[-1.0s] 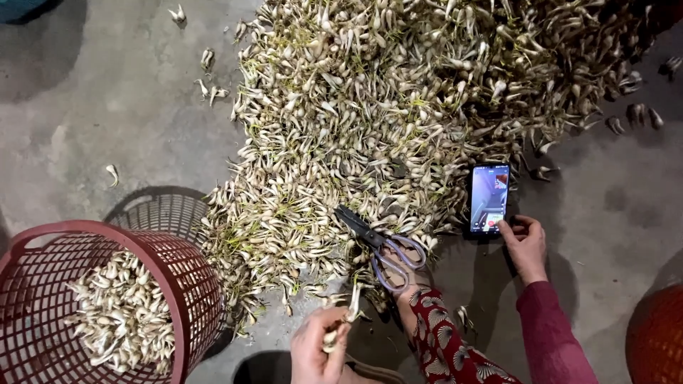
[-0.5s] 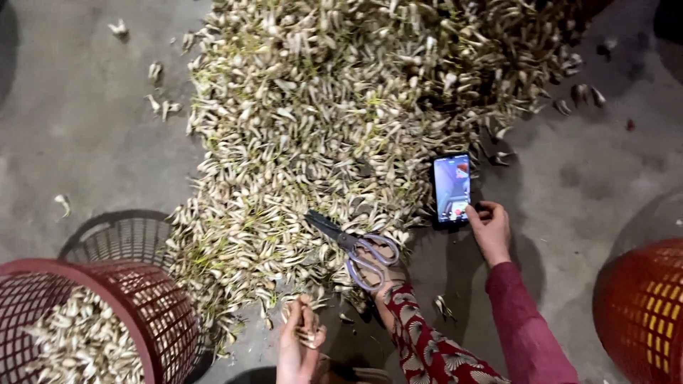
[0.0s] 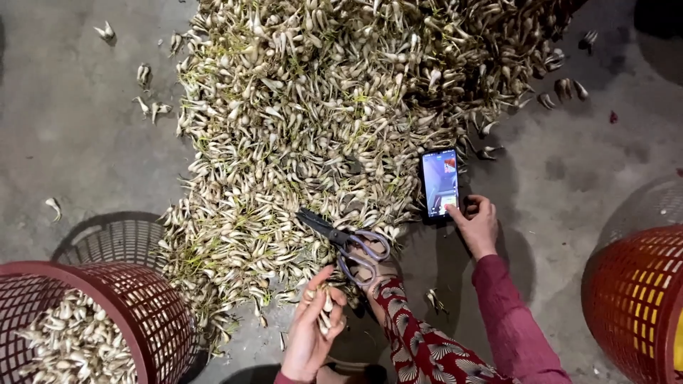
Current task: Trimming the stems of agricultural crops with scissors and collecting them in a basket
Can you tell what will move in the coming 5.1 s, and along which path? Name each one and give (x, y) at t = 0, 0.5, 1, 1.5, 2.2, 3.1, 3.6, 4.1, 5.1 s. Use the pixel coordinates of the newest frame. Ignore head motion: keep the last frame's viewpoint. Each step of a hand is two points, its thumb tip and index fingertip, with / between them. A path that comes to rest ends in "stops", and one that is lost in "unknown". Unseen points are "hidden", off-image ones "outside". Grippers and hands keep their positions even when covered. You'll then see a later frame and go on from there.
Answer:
purple-handled scissors: (339, 239) (339, 239) (339, 239) (339, 239) (323, 238) (251, 303) (262, 308) (299, 276) (189, 319)
handful of small white bulbs: (324, 307) (317, 322) (278, 378) (258, 368) (251, 312) (243, 299) (256, 303) outside hidden
left hand: (321, 292)/(330, 271) (296, 312)/(319, 271) (250, 379)/(271, 310) (234, 364)/(250, 312) (252, 306)/(250, 277) (247, 292)/(241, 276) (257, 297)/(249, 272) outside (220, 315)/(229, 292)
right hand: (449, 208)/(470, 200) (446, 205)/(468, 197) (435, 196)/(456, 189) (446, 192)/(465, 186) (357, 245)/(366, 225) (325, 299)/(313, 266) (323, 315)/(344, 288) (348, 281)/(338, 251) (277, 318)/(275, 265)

